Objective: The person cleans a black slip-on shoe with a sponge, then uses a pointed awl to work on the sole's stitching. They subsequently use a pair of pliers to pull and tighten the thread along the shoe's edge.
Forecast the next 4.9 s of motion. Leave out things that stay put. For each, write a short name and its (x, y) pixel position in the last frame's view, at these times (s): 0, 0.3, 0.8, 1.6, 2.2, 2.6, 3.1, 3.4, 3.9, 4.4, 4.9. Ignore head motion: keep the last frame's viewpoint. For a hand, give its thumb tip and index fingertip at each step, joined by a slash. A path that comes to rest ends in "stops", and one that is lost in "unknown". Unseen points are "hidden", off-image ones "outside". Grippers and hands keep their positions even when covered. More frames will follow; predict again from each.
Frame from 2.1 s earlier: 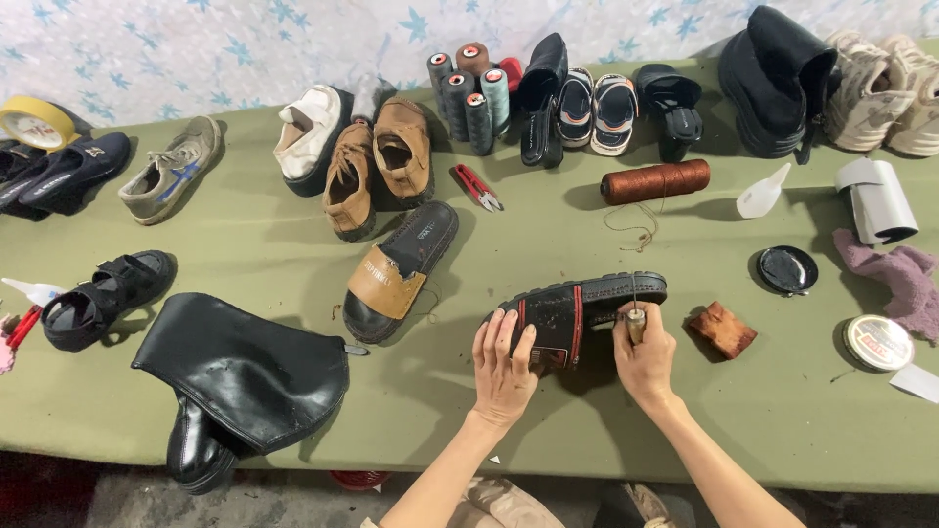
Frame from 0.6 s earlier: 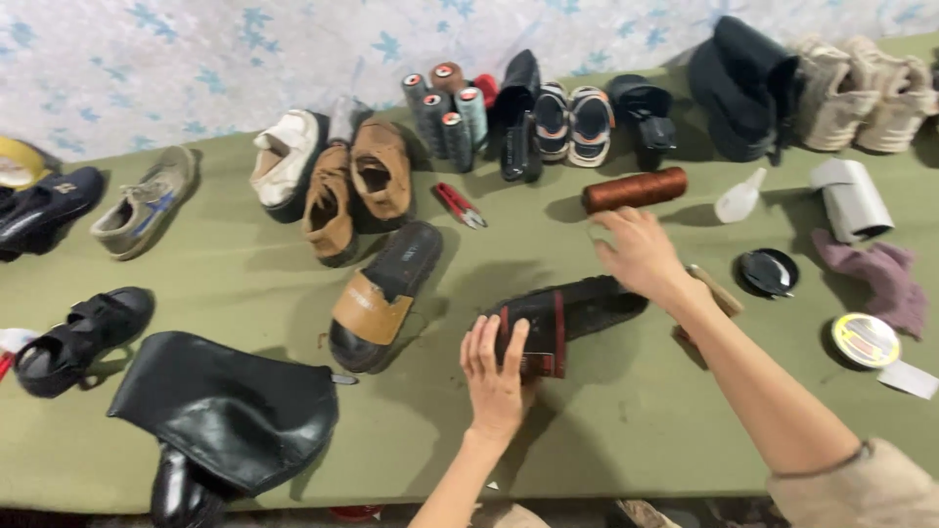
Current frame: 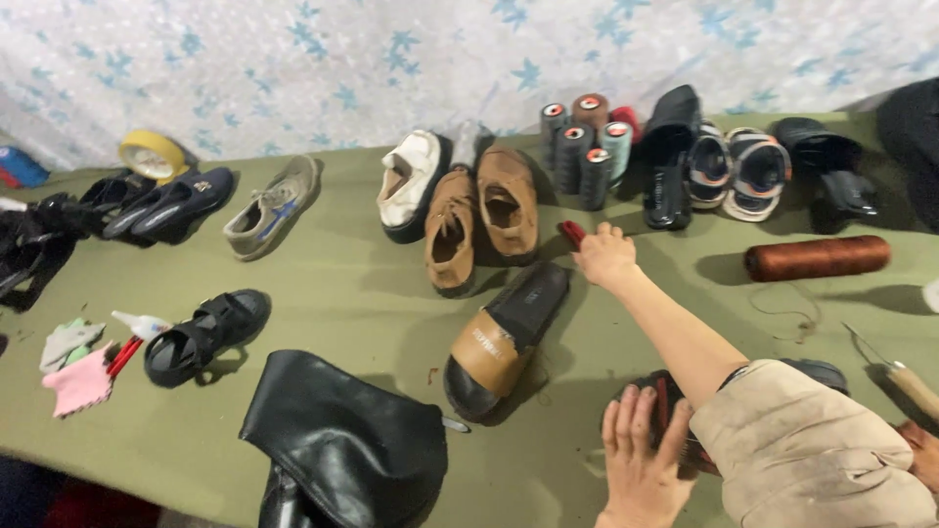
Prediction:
black slide sandal with red-trimmed strap: (678, 403) (702, 411) (724, 428) (707, 381) (735, 435) (721, 423) (726, 425) (732, 429) (728, 412) (654, 362) (565, 335)
red-handled thread snips: (574, 233) (574, 230) outside (917, 495) (884, 527) outside (857, 520) (847, 509) (930, 477) (860, 455) (849, 452)
left hand: (704, 444)/(683, 403) (695, 448)/(680, 406) (681, 471)/(676, 427) (652, 362)/(640, 388) (705, 458)/(699, 464) (695, 444)/(695, 451) (704, 450)/(702, 455) (709, 449)/(710, 453) (694, 425)/(700, 423) (597, 382)/(582, 373) (532, 352)/(541, 333)
right hand: (572, 256)/(590, 244) (582, 245)/(597, 224) (915, 378)/(881, 333) (856, 447)/(832, 418) (808, 489)/(795, 439) (803, 502)/(794, 443) (795, 490)/(781, 440) (790, 481)/(774, 438) (872, 446)/(856, 421) (831, 438)/(808, 430) (821, 439)/(808, 426)

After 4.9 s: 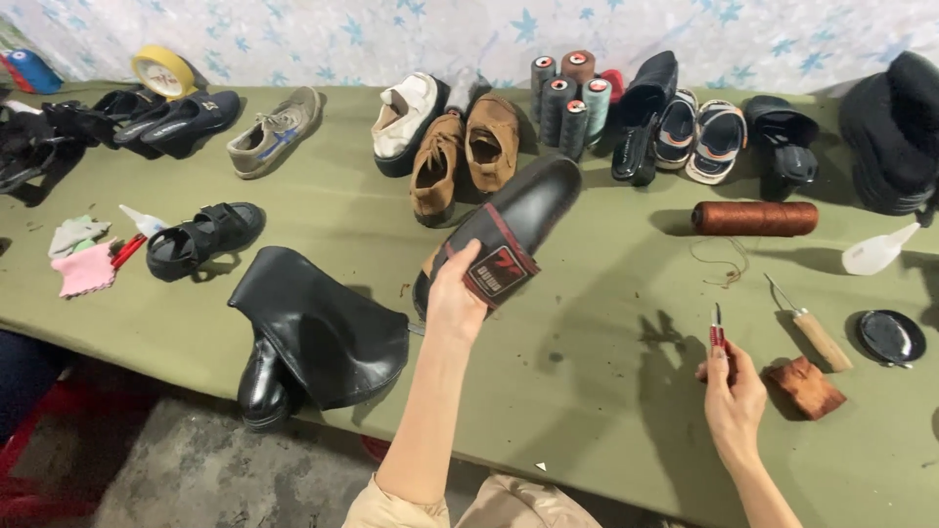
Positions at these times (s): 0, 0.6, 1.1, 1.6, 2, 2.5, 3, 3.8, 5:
black slide sandal with red-trimmed strap: (506, 235) (626, 224) (634, 280) (634, 284) (636, 280) (640, 284) (627, 277) (624, 289) (629, 302)
red-handled thread snips: (717, 336) (732, 342) (729, 342) (725, 335) (725, 337) (722, 339) (721, 336) (747, 309) (749, 317)
left hand: (477, 243)/(489, 234) (576, 248)/(584, 241) (599, 273)/(560, 299) (620, 260)/(609, 289) (598, 253)/(588, 273) (603, 247)/(576, 261) (594, 242)/(566, 262) (601, 275)/(594, 284) (605, 312)/(600, 338)
right hand: (718, 350)/(714, 345) (739, 355)/(711, 350) (738, 353)/(708, 348) (730, 344)/(712, 343) (728, 348)/(714, 346) (724, 350)/(711, 345) (724, 347)/(713, 345) (743, 322)/(746, 315) (641, 307)/(638, 308)

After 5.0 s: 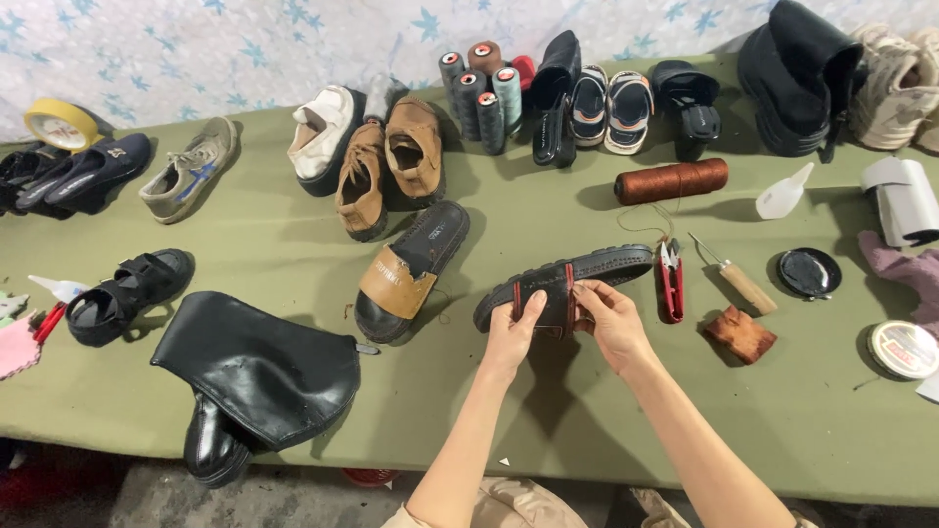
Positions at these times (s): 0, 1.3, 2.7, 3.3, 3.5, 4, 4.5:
wooden-handled awl: (738, 279) (738, 279) (612, 304) (594, 323) (593, 323) (606, 321) (592, 321)
red-handled thread snips: (671, 280) (675, 277) (738, 256) stops
left hand: (542, 299)/(541, 324) (530, 288)/(537, 303) (539, 284)/(540, 290) (532, 299)/(536, 300) (535, 303)/(540, 304) (539, 313)/(545, 316) (543, 299)/(509, 326)
right hand: (572, 288)/(570, 289) (662, 307)/(687, 295) (607, 320)/(617, 303) (594, 335)/(597, 323) (593, 336)/(594, 323) (606, 335)/(605, 316) (592, 337)/(601, 321)

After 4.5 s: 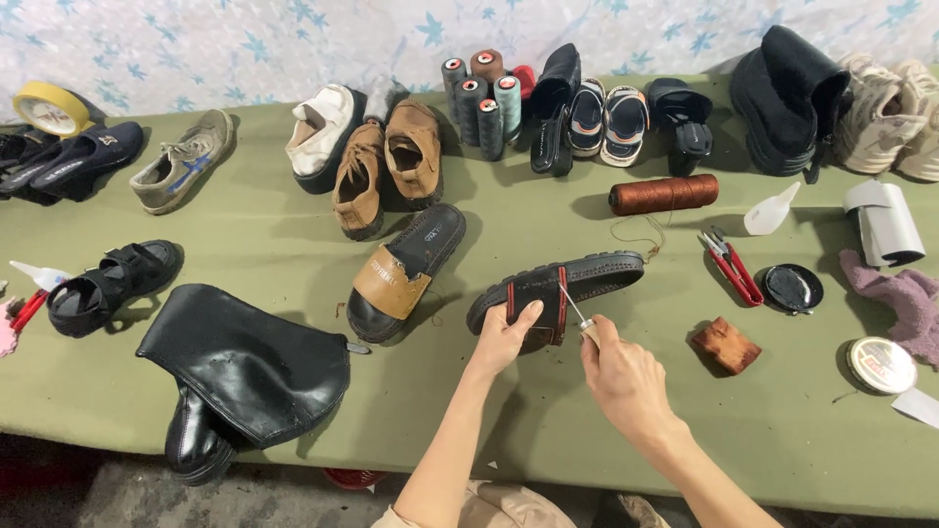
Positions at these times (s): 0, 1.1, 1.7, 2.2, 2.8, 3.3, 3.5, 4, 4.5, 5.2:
wooden-handled awl: (588, 327) (589, 320) (582, 311) (586, 319) (593, 321) (589, 319) (585, 319) stops
left hand: (542, 303)/(507, 329) (535, 314)/(541, 320) (533, 306)/(539, 309) (535, 310)/(540, 312) (541, 298)/(509, 324) (544, 300)/(513, 325) (542, 299)/(510, 323) (534, 301)/(540, 303) (542, 296)/(516, 323) (537, 310)/(545, 310)
right hand: (589, 342)/(597, 328) (589, 333)/(596, 313) (581, 315)/(572, 319) (590, 323)/(576, 327) (595, 333)/(597, 335) (588, 330)/(596, 323) (586, 328)/(591, 340) (577, 315)/(566, 321) (589, 331)/(593, 324) (584, 326)/(580, 325)

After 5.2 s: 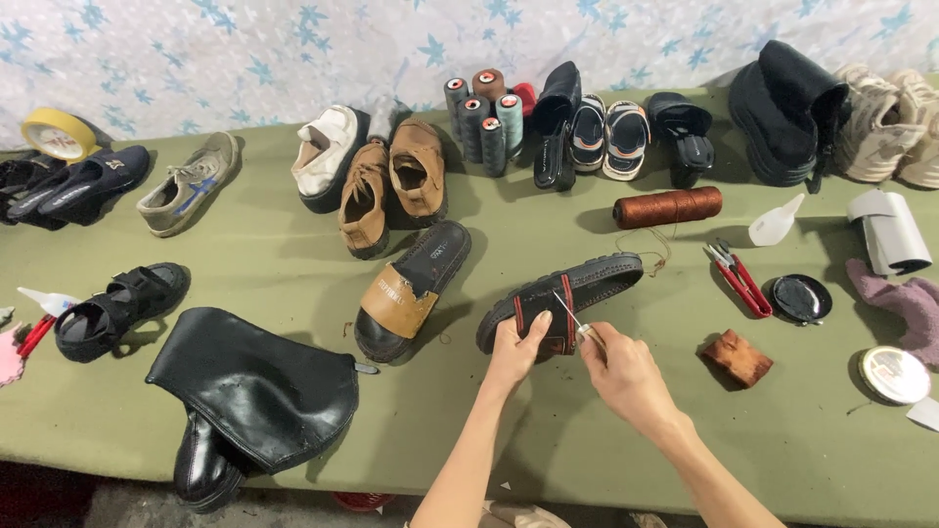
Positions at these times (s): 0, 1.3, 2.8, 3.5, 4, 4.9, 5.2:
wooden-handled awl: (585, 331) (599, 337) (588, 335) (607, 326) (586, 335) stops
left hand: (542, 323)/(550, 323) (545, 305)/(520, 332) (545, 322)/(552, 324) (545, 302)/(522, 329) (543, 318)/(550, 319) (544, 319)/(548, 313) (546, 314)/(553, 324)
right hand: (590, 339)/(586, 338) (598, 355)/(592, 346) (587, 348)/(586, 333) (612, 344)/(608, 307) (594, 351)/(588, 327) (584, 350)/(582, 330) (585, 332)/(583, 335)

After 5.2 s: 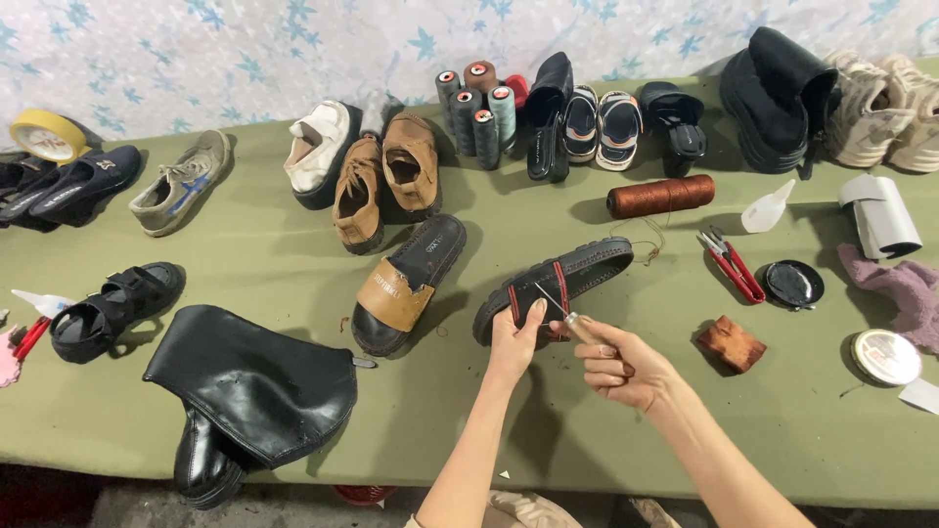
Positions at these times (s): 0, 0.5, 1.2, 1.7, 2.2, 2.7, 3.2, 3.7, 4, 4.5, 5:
wooden-handled awl: (577, 324) (659, 322) (692, 342) stops
red-handled thread snips: (731, 267) (731, 267) (721, 258) (628, 322) (588, 334) (591, 324) (594, 332) (601, 311) stops
left hand: (540, 306)/(547, 316) (534, 291)/(535, 295) (546, 303)/(520, 333) (540, 316)/(546, 312) (540, 325)/(546, 323) (542, 321)/(546, 316) (540, 317)/(549, 318) (539, 324)/(545, 320) (540, 325)/(550, 328) stops
right hand: (578, 323)/(576, 326) (649, 337)/(651, 318) (733, 286)/(749, 277) (635, 334)/(619, 326) (595, 316)/(577, 346) (602, 309)/(606, 340) (606, 321)/(602, 355) (596, 328)/(604, 308) (591, 325)/(601, 312) stops

